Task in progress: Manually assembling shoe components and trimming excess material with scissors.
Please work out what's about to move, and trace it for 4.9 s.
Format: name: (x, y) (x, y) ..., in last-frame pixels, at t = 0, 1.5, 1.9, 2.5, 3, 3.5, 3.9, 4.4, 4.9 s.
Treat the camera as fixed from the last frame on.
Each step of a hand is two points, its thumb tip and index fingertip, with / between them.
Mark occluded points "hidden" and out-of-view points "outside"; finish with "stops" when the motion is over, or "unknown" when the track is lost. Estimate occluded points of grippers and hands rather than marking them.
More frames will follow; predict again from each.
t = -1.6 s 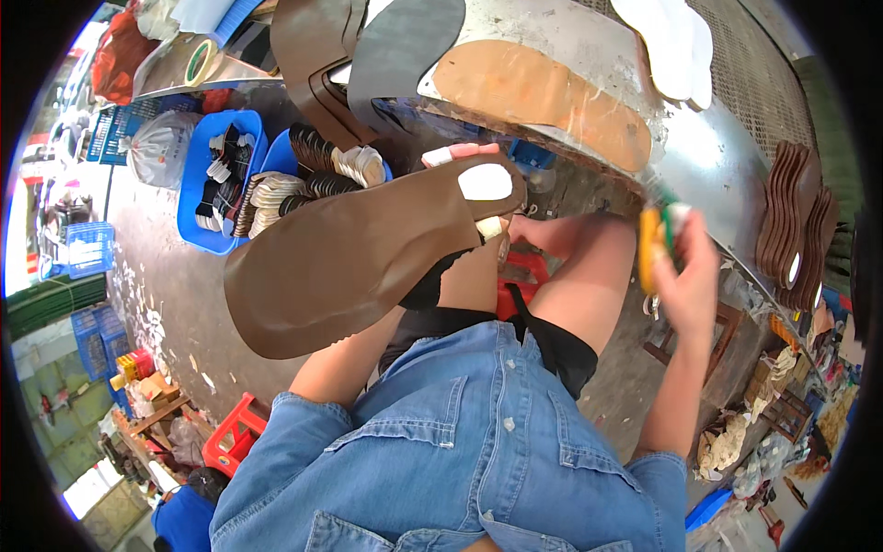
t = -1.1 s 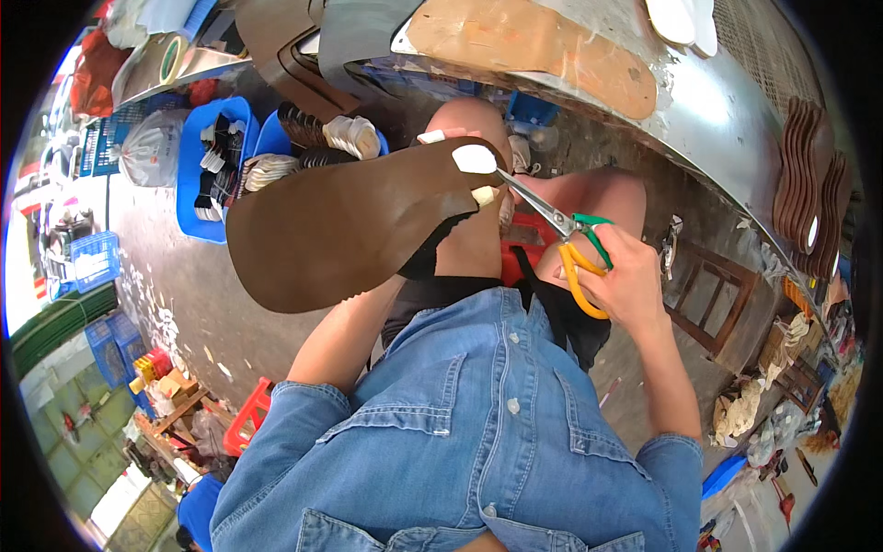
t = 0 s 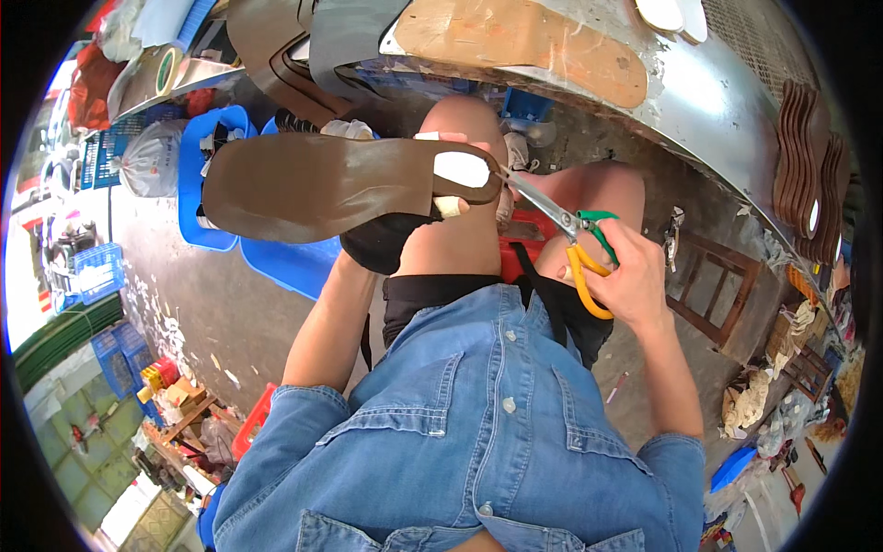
scissors with green and yellow handles: (575, 232) (589, 252) (601, 253) (616, 244) (670, 66) (746, 92) stops
brown leather-covered insole with white heel patch: (348, 184) (342, 157) (351, 150) (336, 164) (380, 120) (581, 94) (637, 94) (611, 82) (622, 63)
left hand: (451, 196)/(456, 138) (437, 253)/(471, 161) (438, 265)/(478, 165) (446, 241)/(474, 113) (453, 131)/(553, 126) (575, 242)/(556, 197) (620, 185)/(590, 174) (589, 118)/(587, 102) (578, 146)/(584, 97)
right hand: (566, 265)/(592, 228) (583, 284)/(612, 245) (589, 287)/(622, 247) (592, 280)/(630, 241) (652, 103)/(661, 81) (602, 96)/(590, 75) (670, 84)/(619, 62) (631, 106)/(608, 88) (635, 133)/(613, 100)

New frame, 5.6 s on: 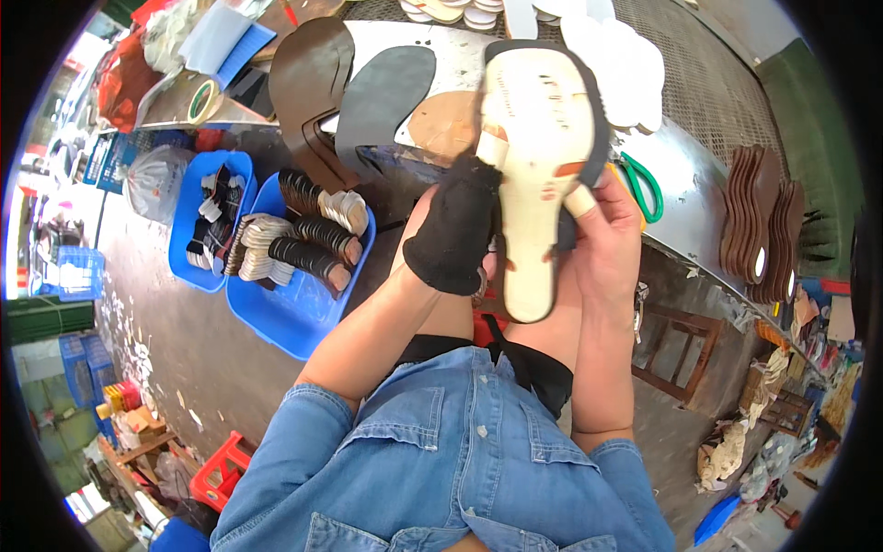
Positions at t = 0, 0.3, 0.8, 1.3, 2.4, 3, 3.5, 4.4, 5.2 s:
scissors with green and yellow handles: (637, 182) (637, 182) (637, 182) (627, 164) (607, 219) (620, 171) stops
brown leather-covered insole with white heel patch: (537, 172) (583, 160) (579, 158) (533, 190) (512, 184) (501, 157) (511, 124) (539, 159) (547, 160)
left hand: (492, 131)/(526, 133) (568, 247)/(564, 194) (570, 228)/(562, 184) (515, 231)/(522, 172) (504, 209)/(509, 168) (494, 166)/(502, 144) (481, 130)/(489, 102) (539, 183)/(523, 123) (535, 199)/(509, 127)
right hand: (576, 188)/(569, 166) (619, 167)/(603, 140) (612, 167)/(602, 143) (638, 197)/(649, 180) (585, 241)/(610, 221) (538, 195)/(535, 173) (553, 187)/(570, 195) (539, 161)/(540, 176) (612, 201)/(624, 192)

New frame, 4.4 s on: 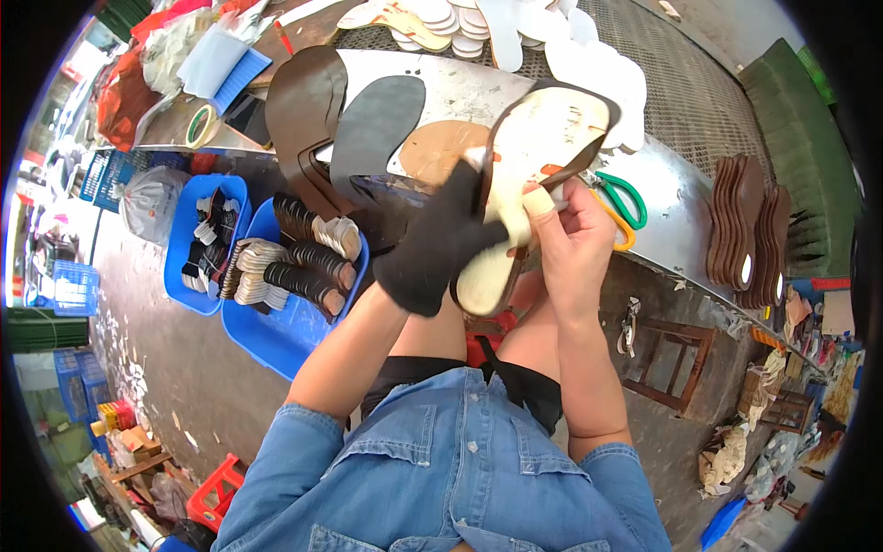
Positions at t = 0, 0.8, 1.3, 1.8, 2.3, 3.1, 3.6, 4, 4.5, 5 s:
brown leather-covered insole with white heel patch: (524, 186) (533, 189) (527, 201) (523, 231) (516, 208) (517, 203) (524, 206) (517, 204) (496, 204) (533, 178)
left hand: (524, 210)/(510, 152) (521, 226)/(496, 157) (510, 241)/(494, 187) (524, 262)/(501, 214) (514, 195)/(503, 198) (494, 169)/(505, 161) (514, 210)/(509, 189) (495, 181)/(496, 163) (463, 139)/(499, 149) (537, 209)/(514, 155)
right hand: (525, 190)/(526, 202) (594, 223)/(604, 215) (581, 234)/(588, 227) (564, 243)/(575, 217) (521, 230)/(518, 239) (521, 237)/(517, 223) (554, 181)/(535, 185) (531, 200)/(533, 213) (500, 281)/(508, 243) (531, 270)/(548, 220)

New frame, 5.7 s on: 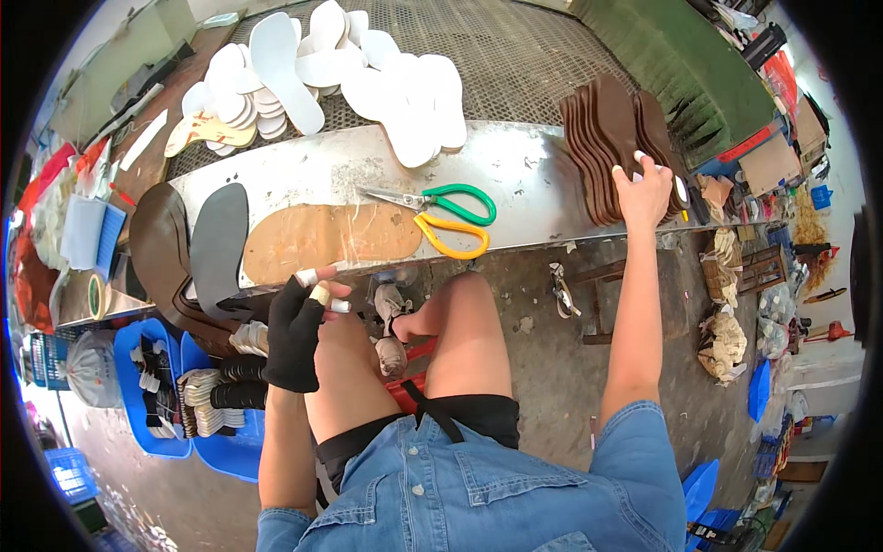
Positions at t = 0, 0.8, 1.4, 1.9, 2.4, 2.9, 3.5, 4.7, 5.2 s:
brown leather-covered insole with white heel patch: (621, 138) (601, 147) stops
grey-backed leather cover piece: (219, 246) (226, 228) (232, 231) (289, 240) (282, 263) (153, 305) (256, 278) (225, 238) (225, 238)
brown leather cover piece with grey back and strip: hidden hidden hidden (274, 234) (275, 262) (344, 243) (442, 220) (345, 253) (331, 258)
cream insole board with red print: hidden hidden hidden hidden hidden hidden hidden (314, 118) (394, 86)
brown leather cover piece: (160, 248) (160, 248) (160, 248) (160, 248) (160, 248) (160, 248) (168, 263) (177, 263) (177, 263)
left hand: (322, 289)/(332, 272) (206, 239)/(182, 237) (208, 232)/(188, 228) (290, 304)/(264, 271) (284, 319)/(264, 302) (109, 339)/(114, 319) (206, 248)/(217, 247) (353, 319)/(314, 210) (284, 248)/(309, 248)
right hand: (619, 169)/(638, 156) (334, 267)/(329, 253) (312, 297)/(305, 282) (281, 258)/(288, 243) (297, 279)/(292, 261) (451, 232)/(422, 211) (539, 226)/(525, 207) (358, 266)/(367, 252) (402, 120)/(417, 92)

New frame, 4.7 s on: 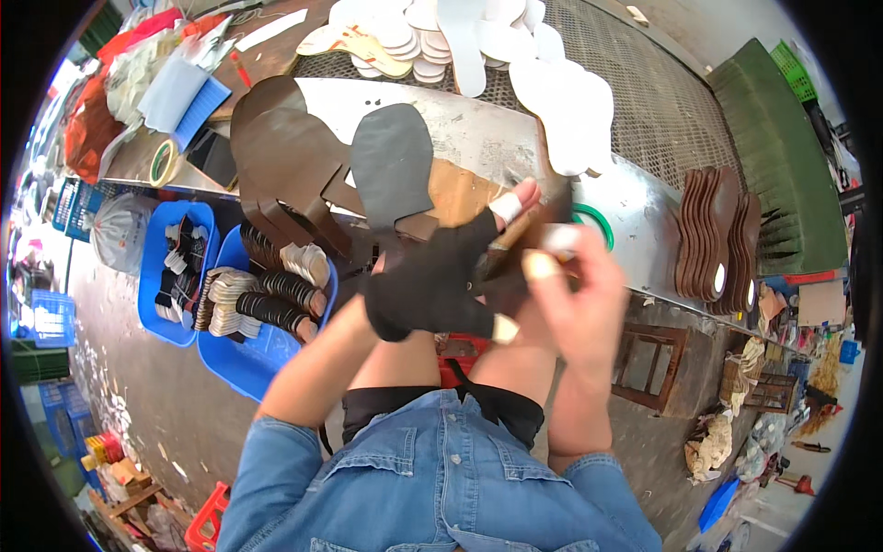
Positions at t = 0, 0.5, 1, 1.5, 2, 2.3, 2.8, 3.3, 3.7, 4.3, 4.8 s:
brown leather cover piece with grey back and strip: (531, 241) (483, 232) (510, 243) (479, 222) (469, 227) (478, 225) (474, 180) (470, 198) (513, 224) (538, 233) (539, 240)
cream insole board with red print: (568, 113) (576, 99) (607, 125) (622, 193) (506, 272) (502, 273) (524, 212) (513, 204) (531, 243) (549, 262) (547, 260)
left hand: (514, 304)/(531, 193) (447, 202)/(458, 210) (481, 218)/(490, 215) (439, 192)/(453, 181) (440, 192)/(473, 185) (440, 201)/(468, 192) (463, 175)/(476, 160) (475, 248)/(494, 216) (492, 266)/(487, 249) (495, 291)/(483, 278) (509, 299)/(485, 285)
right hand: (533, 258)/(542, 248) (568, 132)/(588, 113) (615, 136)/(607, 125) (628, 224)/(616, 194) (523, 314)/(524, 273) (509, 317)/(513, 279) (532, 292)/(529, 285) (534, 266)/(523, 265) (547, 264)/(542, 221) (552, 272)/(548, 232) (556, 267)/(549, 227)

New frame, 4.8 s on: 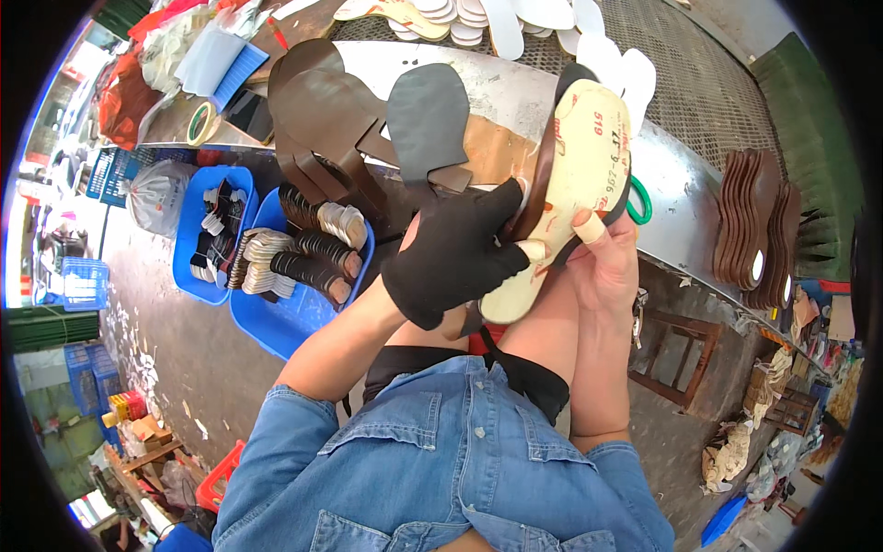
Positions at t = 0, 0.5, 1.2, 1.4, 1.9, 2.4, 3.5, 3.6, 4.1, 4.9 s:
brown leather cover piece with grey back and strip: (566, 186) (547, 183) (487, 166) (515, 230) (486, 201) (527, 230) (519, 275) (520, 275) (507, 288) (522, 172)
cream insole board with red print: (568, 196) (542, 200) (493, 173) (526, 259) (510, 184) (512, 201) (504, 259) (504, 259) (495, 272) (528, 167)
left hand: (533, 246)/(509, 231) (494, 165)/(510, 156) (442, 133)/(478, 124) (497, 252)/(496, 158) (505, 205)/(489, 192) (509, 208)/(513, 195) (504, 260)/(515, 221) (505, 260)/(517, 218) (486, 278)/(515, 231) (524, 158)/(521, 137)
right hand: (583, 216)/(577, 176) (544, 224)/(544, 192) (529, 241)/(532, 202) (548, 255)/(542, 222) (534, 216)/(551, 219) (561, 189)/(539, 213) (639, 205)/(657, 181) (646, 208)/(661, 186) (609, 186)/(617, 173) (623, 250)/(635, 234)

